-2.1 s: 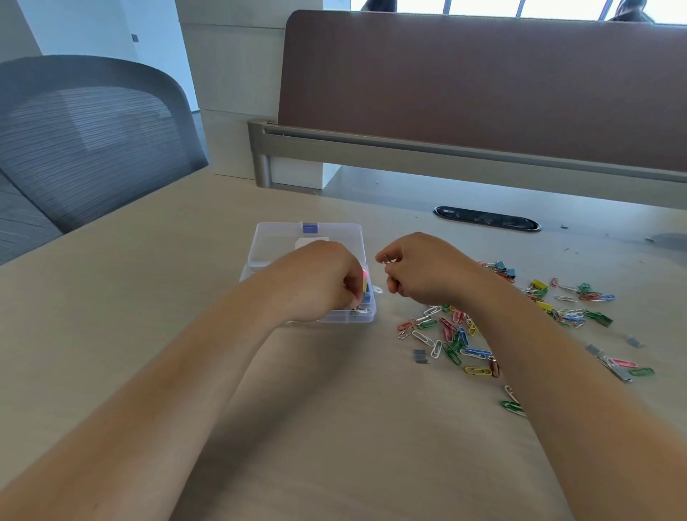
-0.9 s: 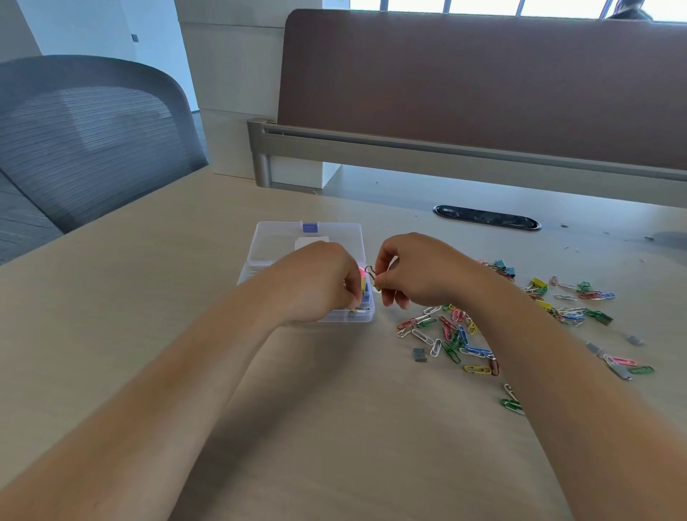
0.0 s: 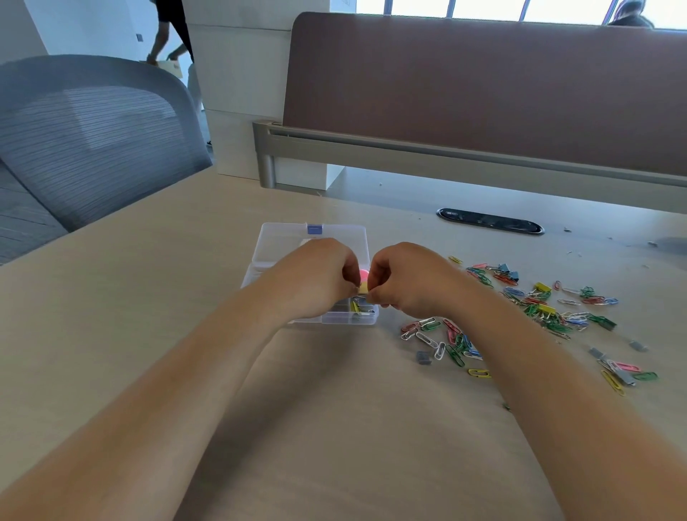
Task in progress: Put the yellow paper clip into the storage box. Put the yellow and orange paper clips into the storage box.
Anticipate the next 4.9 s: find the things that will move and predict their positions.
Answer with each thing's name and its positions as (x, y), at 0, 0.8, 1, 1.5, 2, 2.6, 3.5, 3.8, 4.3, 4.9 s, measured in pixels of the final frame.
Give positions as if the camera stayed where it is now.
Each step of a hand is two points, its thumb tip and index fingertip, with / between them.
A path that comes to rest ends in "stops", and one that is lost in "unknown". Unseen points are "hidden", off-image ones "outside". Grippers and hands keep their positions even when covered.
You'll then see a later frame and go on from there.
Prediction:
yellow binder clip: hidden hidden hidden hidden hidden hidden hidden hidden (543, 290) (465, 279)
yellow binder clip: hidden hidden hidden hidden (538, 290) (538, 290) (538, 290) (538, 290) (542, 291) (552, 283)
left hand: (355, 284)/(360, 288) (356, 294)/(355, 297) (355, 295)/(355, 299) (387, 271)/(382, 277) (524, 297)/(528, 301) (557, 345)/(550, 324) (545, 303)/(544, 294) (547, 289)/(543, 282) (541, 289)/(537, 283) (521, 287)/(519, 281)
right hand: (366, 295)/(369, 295) (371, 294)/(374, 302) (373, 294)/(374, 300) (398, 276)/(402, 286) (586, 310)/(575, 317) (570, 314)/(548, 314) (590, 293)/(562, 298) (581, 282)/(552, 272) (549, 297)/(541, 286) (554, 291)/(558, 295)

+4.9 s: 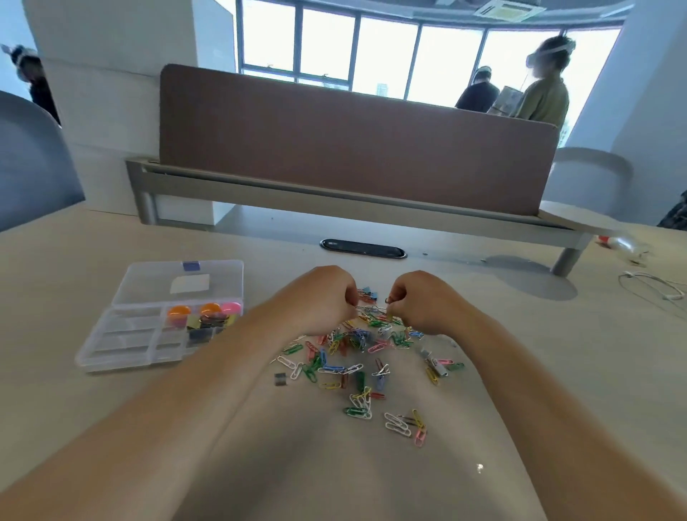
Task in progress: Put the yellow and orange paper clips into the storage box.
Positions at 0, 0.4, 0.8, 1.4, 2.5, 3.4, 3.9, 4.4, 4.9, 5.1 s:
yellow binder clip: (314, 304) (250, 302) (173, 323) (190, 339) (190, 337) (187, 325) (185, 319) (189, 319) (186, 336) (186, 336)
yellow binder clip: (389, 300) (282, 306) (208, 293) (211, 296) (219, 304) (212, 315) (205, 312) (211, 312) (206, 302) (203, 305)
left hand: (357, 306)/(359, 301) (249, 302)/(251, 295) (173, 324)/(177, 318) (194, 335)/(186, 336) (186, 333)/(190, 340) (183, 335)/(185, 346) (195, 322)/(190, 311) (181, 316)/(190, 316) (181, 327)/(192, 335) (182, 329)/(191, 338)
right hand: (388, 306)/(391, 309) (287, 302)/(280, 301) (205, 289)/(210, 294) (211, 288)/(211, 298) (217, 295)/(230, 302) (214, 302)/(222, 311) (215, 305)/(214, 320) (210, 306)/(222, 314) (208, 305)/(211, 309) (203, 307)/(210, 309)

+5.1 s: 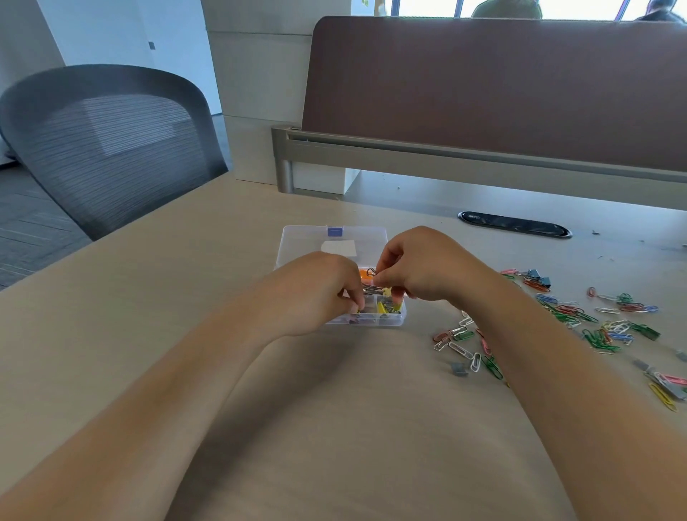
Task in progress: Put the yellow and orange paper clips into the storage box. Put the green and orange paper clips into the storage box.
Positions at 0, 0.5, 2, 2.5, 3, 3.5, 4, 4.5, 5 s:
yellow binder clip: (374, 277) (370, 280) (364, 293) (364, 295) (366, 298) (365, 308) stops
left hand: (355, 300)/(363, 310) (355, 285)/(360, 293) (344, 286)/(353, 296) (354, 294)/(359, 299) (354, 295)/(355, 303) (382, 261)/(381, 278) (572, 278)/(564, 294) (533, 263)/(543, 246) (545, 278)/(548, 275)
right hand: (372, 279)/(378, 282) (370, 280)/(372, 282) (379, 286)/(381, 294) (377, 289)/(375, 294) (377, 291)/(373, 297) (404, 272)/(406, 283) (596, 308)/(600, 328) (574, 276)/(561, 274) (561, 286)/(556, 286)

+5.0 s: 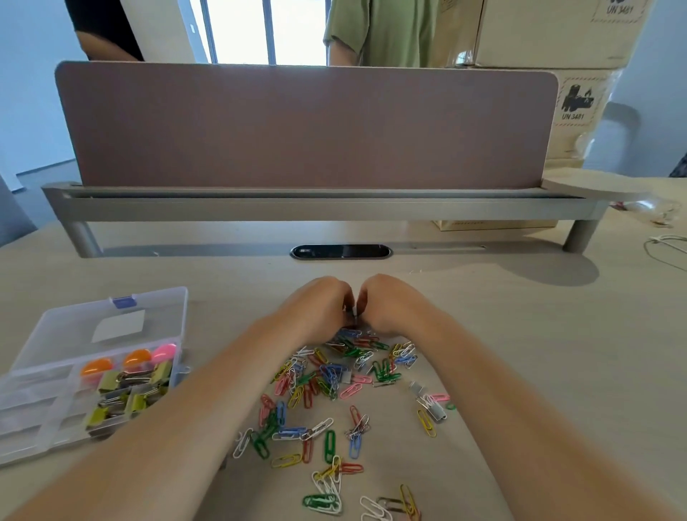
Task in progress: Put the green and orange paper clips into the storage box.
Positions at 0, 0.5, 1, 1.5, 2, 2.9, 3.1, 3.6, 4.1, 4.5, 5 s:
blue binder clip: hidden (373, 310) (403, 322) (335, 310) (245, 315) (212, 327) (215, 323) (61, 365) (31, 415) (49, 424) (57, 434)
green binder clip: hidden hidden hidden hidden (333, 340) (250, 324) (251, 335) (123, 336) (62, 365) (68, 373) (81, 372)
blue binder clip: hidden (388, 321) (452, 322) (423, 330) hidden hidden hidden hidden hidden hidden hidden
left hand: (346, 312)/(352, 306) (383, 312)/(377, 302) (412, 312)/(402, 314) (346, 297)/(348, 309) (234, 308)/(243, 316) (192, 317)/(203, 311) (196, 313)/(209, 314) (37, 351)/(45, 354) (18, 393)/(25, 400) (54, 394)/(45, 405) (51, 400)/(42, 419)
right hand: (364, 315)/(363, 315) (393, 323)/(393, 320) (460, 324)/(458, 326) (436, 339)/(410, 341) (333, 346)/(322, 352) (251, 336)/(254, 332) (251, 347)/(268, 344) (117, 338)/(135, 344) (63, 365)/(65, 369) (69, 371)/(72, 376) (77, 375)/(90, 381)

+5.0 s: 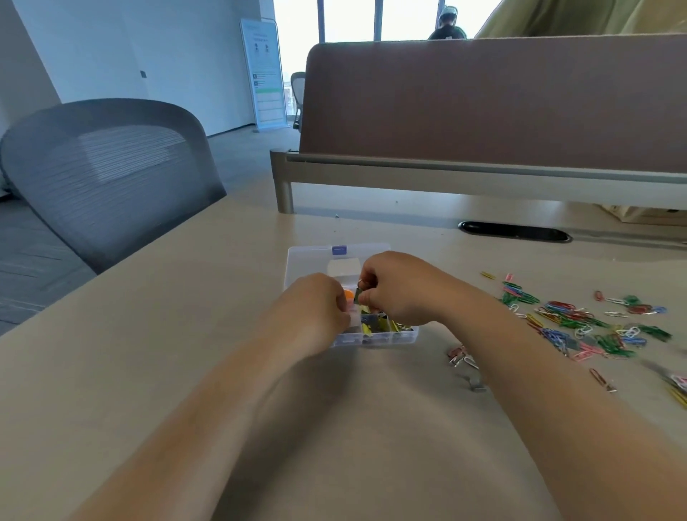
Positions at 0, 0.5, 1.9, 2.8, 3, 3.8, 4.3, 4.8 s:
green binder clip: (359, 293) (359, 297) (356, 304) (345, 300) (342, 299) (341, 328) stops
left hand: (339, 310)/(341, 322) (337, 310)/(344, 317) (339, 314)/(343, 327) (354, 311)/(346, 286) (351, 306)/(345, 289) (349, 326)/(341, 321) (334, 298)/(338, 298) (335, 291)/(342, 293)
right hand: (358, 295)/(362, 302) (360, 297)/(359, 296) (362, 304)/(356, 303) (349, 298)/(349, 309) (350, 297)/(352, 312) (349, 292)/(341, 297) (352, 302)/(353, 307) (341, 308)/(346, 306)

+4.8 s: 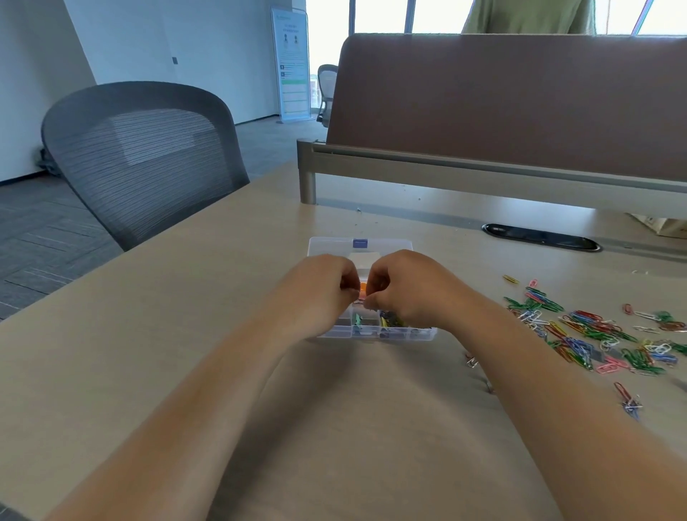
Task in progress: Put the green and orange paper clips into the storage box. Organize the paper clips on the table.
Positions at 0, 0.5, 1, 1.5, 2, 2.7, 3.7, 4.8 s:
blue binder clip: (366, 303) (374, 312) (372, 316) (373, 317) (372, 319) (372, 319) hidden (394, 320)
left hand: (356, 283)/(362, 285) (353, 293)/(360, 302) (355, 303)/(361, 308) (356, 302)/(356, 305) (355, 303)/(354, 313) (354, 302)/(359, 305) (558, 314)/(571, 328) (590, 328)/(589, 334)
right hand: (361, 299)/(366, 298) (373, 303)/(369, 304) (377, 305)/(370, 303) (379, 307)/(371, 304) (376, 308)/(373, 305) (376, 308)/(373, 304) (569, 336)/(594, 365) (674, 368)/(678, 367)

